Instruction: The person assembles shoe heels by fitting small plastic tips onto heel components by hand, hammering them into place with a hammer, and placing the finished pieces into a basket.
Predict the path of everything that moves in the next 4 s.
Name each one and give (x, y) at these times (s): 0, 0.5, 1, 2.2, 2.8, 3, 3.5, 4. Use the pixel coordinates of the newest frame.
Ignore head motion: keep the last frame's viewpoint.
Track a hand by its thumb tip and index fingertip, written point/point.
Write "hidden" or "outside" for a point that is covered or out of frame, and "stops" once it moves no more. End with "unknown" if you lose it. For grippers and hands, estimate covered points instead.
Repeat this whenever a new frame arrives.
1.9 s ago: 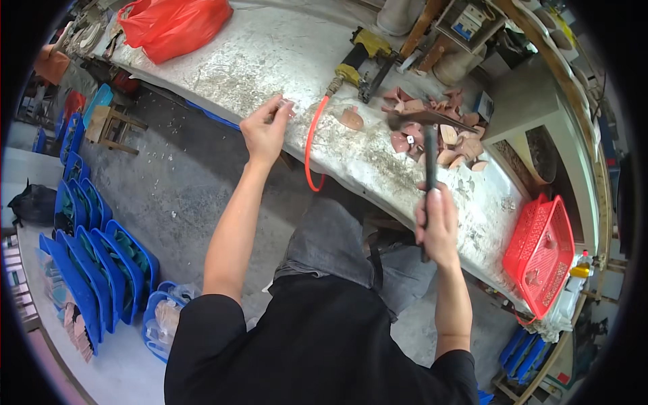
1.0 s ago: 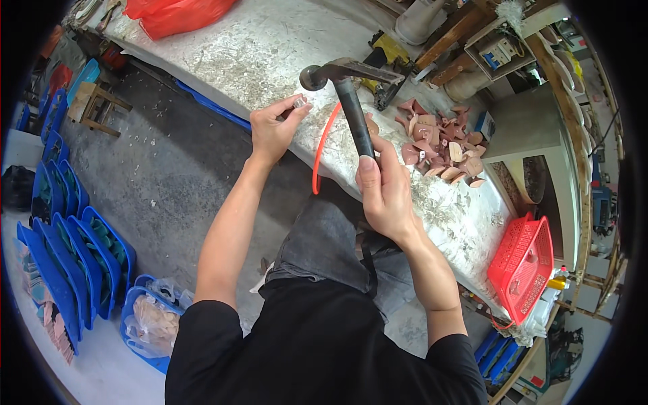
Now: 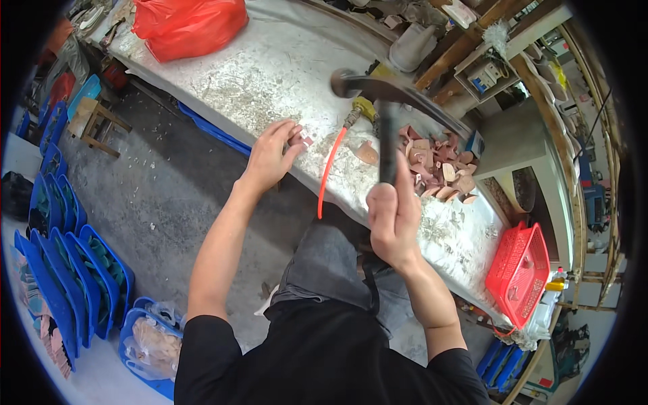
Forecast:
black-handled hammer: (388, 137) (350, 149) (449, 226) (458, 248) stops
pink shoe heel: (300, 140) (307, 126) (290, 136) hidden hidden hidden hidden hidden
small plastic heel tip: hidden hidden hidden hidden hidden (483, 239) (474, 222) (460, 248)
left hand: (302, 146)/(293, 123) (308, 134)/(304, 122) (296, 138)/(294, 127) (531, 249)/(539, 241) (473, 203)/(475, 202) (446, 215)/(457, 212) (417, 211)/(414, 210) (418, 207)/(419, 202)
right hand: (384, 185)/(391, 144) (354, 177)/(359, 147) (438, 257)/(448, 243) (479, 229)/(485, 228) (484, 233)/(485, 230) (486, 240)/(486, 235) (474, 227)/(473, 214) (456, 253)/(461, 239)

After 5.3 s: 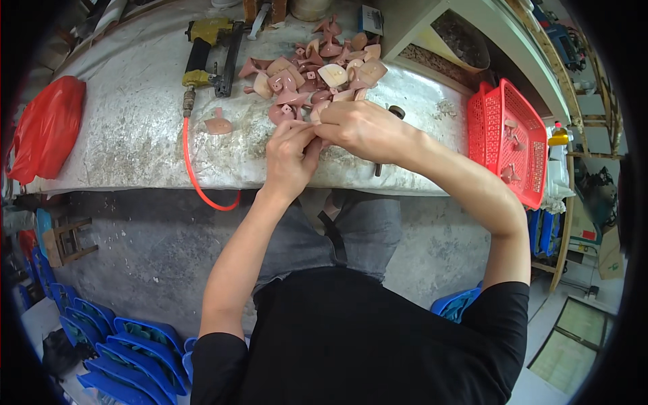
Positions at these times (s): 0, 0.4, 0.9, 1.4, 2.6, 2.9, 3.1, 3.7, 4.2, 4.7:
black-handled hammer: (395, 127) (395, 127) (398, 154) (314, 120) (190, 130) (192, 147) (212, 122) (328, 124) (399, 150) (406, 143)
pink shoe heel: (309, 140) (311, 141) (307, 144) (159, 159) (173, 162) (173, 158) (173, 158) (168, 160) (164, 191) (336, 114)
small plastic heel tip: (314, 120) (263, 126) (204, 137) (156, 149) hidden hidden (174, 150) (173, 160) (172, 184) (338, 127)
left hand: (317, 140)/(321, 129) (327, 136)/(321, 123) (321, 134)/(315, 121) (164, 153)/(159, 148) (179, 154)/(166, 145) (179, 159)/(167, 152) (180, 159)/(165, 146) (173, 164)/(166, 153) (169, 191)/(171, 195) (332, 120)/(345, 105)
right hand: (331, 141)/(330, 133) (384, 149)/(387, 117) (418, 181)/(420, 167) (338, 165)/(325, 161) (233, 180)/(218, 131) (225, 171)/(213, 136) (233, 178)/(218, 132) (342, 171)/(339, 134) (396, 186)/(396, 164) (418, 167)/(424, 154)

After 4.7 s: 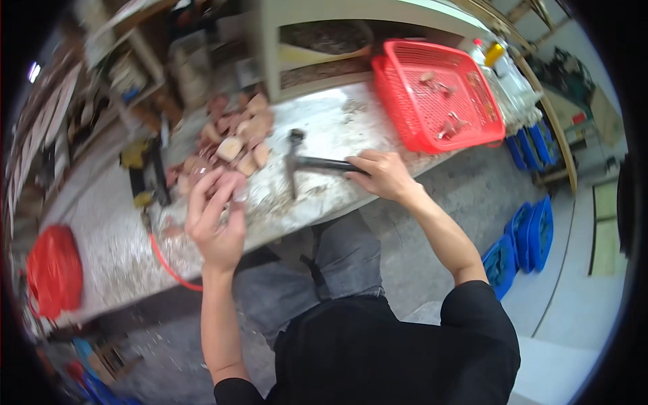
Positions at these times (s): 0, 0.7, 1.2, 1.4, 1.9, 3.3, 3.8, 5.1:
pink shoe heel: hidden hidden (235, 129) (249, 204) (248, 208) (413, 134) hidden hidden
small plastic heel tip: hidden hidden (332, 158) (320, 173) (265, 196) (423, 127) hidden hidden
left hand: (234, 193)/(233, 177) (280, 110)/(274, 100) (242, 124)/(239, 119) (242, 194)/(242, 188) (251, 208)/(247, 199) (413, 135)/(416, 128) (219, 165)/(225, 145) (249, 202)/(245, 196)
right hand: (351, 176)/(351, 161) (343, 119)/(341, 116) (344, 152)/(321, 146) (329, 166)/(307, 166) (268, 197)/(261, 189) (304, 196)/(304, 178) (302, 186)/(304, 175) (278, 185)/(273, 172)

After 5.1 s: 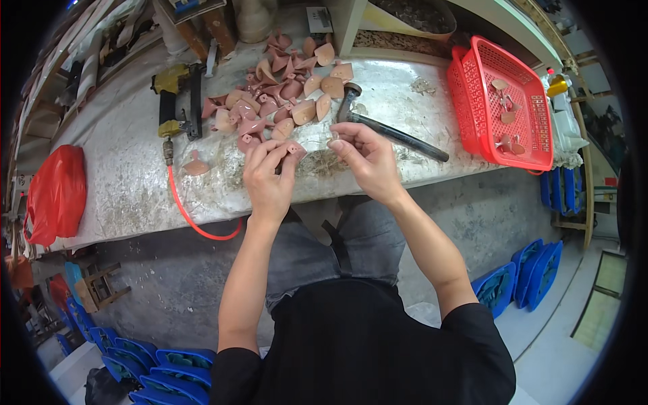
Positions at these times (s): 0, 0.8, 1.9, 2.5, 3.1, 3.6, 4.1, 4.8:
black-handled hammer: (383, 130) (383, 130) (383, 130) (383, 130) (379, 129) (387, 144) (164, 191) (156, 193)
pink shoe heel: (292, 154) (274, 159) (296, 157) (293, 156) (294, 155) (175, 185) (161, 198) (163, 200)
small plastic heel tip: (333, 141) (342, 150) (300, 149) (296, 148) (297, 151) (175, 176) (159, 191) (162, 192)
left hand: (294, 153)/(292, 146) (257, 158)/(270, 149) (298, 155)/(296, 146) (298, 154)/(295, 145) (302, 151)/(294, 138) (172, 183)/(160, 177) (164, 196)/(157, 190) (164, 195)/(158, 189)
right hand: (334, 143)/(331, 129) (340, 151)/(344, 139) (311, 151)/(300, 140) (311, 159)/(299, 146) (400, 144)/(401, 122) (404, 178)/(391, 178) (205, 219)/(198, 190) (194, 217)/(184, 185)

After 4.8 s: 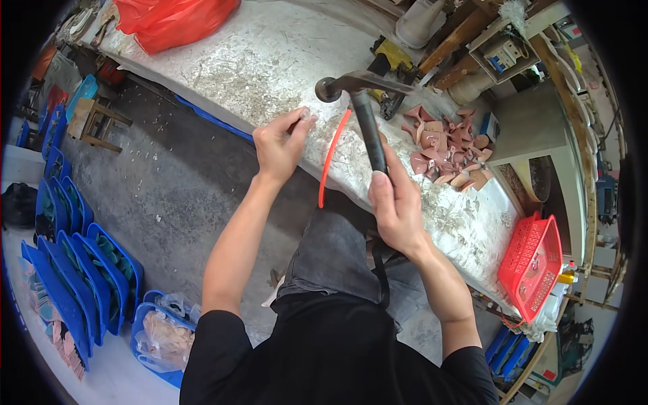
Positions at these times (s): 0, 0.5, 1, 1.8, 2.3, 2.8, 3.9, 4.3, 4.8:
black-handled hammer: (367, 124) (339, 138) (374, 162) (507, 245) (507, 245) (507, 245) (507, 245) (507, 245) (505, 233)
pink shoe heel: (301, 120) (300, 124) (303, 121) (544, 244) (516, 281) hidden hidden hidden hidden
small plastic heel tip: (308, 114) (308, 116) (309, 117) (546, 246) hidden hidden hidden hidden hidden
left hand: (309, 119)/(305, 109) (307, 129)/(297, 111) (308, 127)/(300, 108) (542, 248)/(546, 245) (517, 279)/(518, 284) (516, 273)/(519, 281) (513, 273)/(515, 274) (532, 270)/(534, 270) (477, 167)/(476, 159)
right hand: (374, 174)/(377, 142) (353, 176)/(357, 146) (375, 204)/(382, 178) (470, 234)/(481, 226) (472, 233)/(477, 228) (477, 236)/(478, 234) (473, 237)/(478, 232) (473, 240)/(478, 235) (480, 240)/(488, 237)

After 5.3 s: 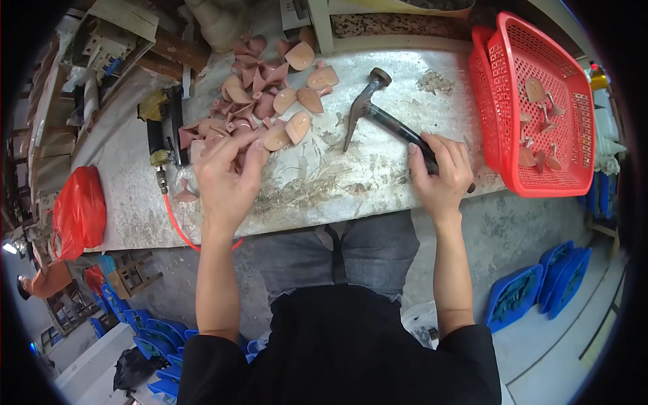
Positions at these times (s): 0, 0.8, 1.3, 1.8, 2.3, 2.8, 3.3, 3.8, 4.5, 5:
pink shoe heel: (243, 154) (259, 149) (294, 186) (282, 196) (175, 225) stops
small plastic heel tip: hidden hidden hidden (341, 169) (197, 228) (164, 229) (170, 222) (176, 215) (165, 227) (167, 223)
left hand: (258, 145)/(256, 135) (272, 145)/(269, 138) (282, 190)/(282, 180) (291, 196)/(286, 192) (173, 225)/(171, 221) (179, 222)/(172, 219) stops
right hand: (417, 145)/(426, 134) (439, 111)/(447, 96) (442, 92)/(448, 89) (347, 175)/(336, 157) (196, 231)/(193, 217) (168, 229)/(161, 224) (172, 225)/(164, 229) (179, 217)/(168, 207) (158, 226)/(164, 224) (162, 224)/(168, 219)

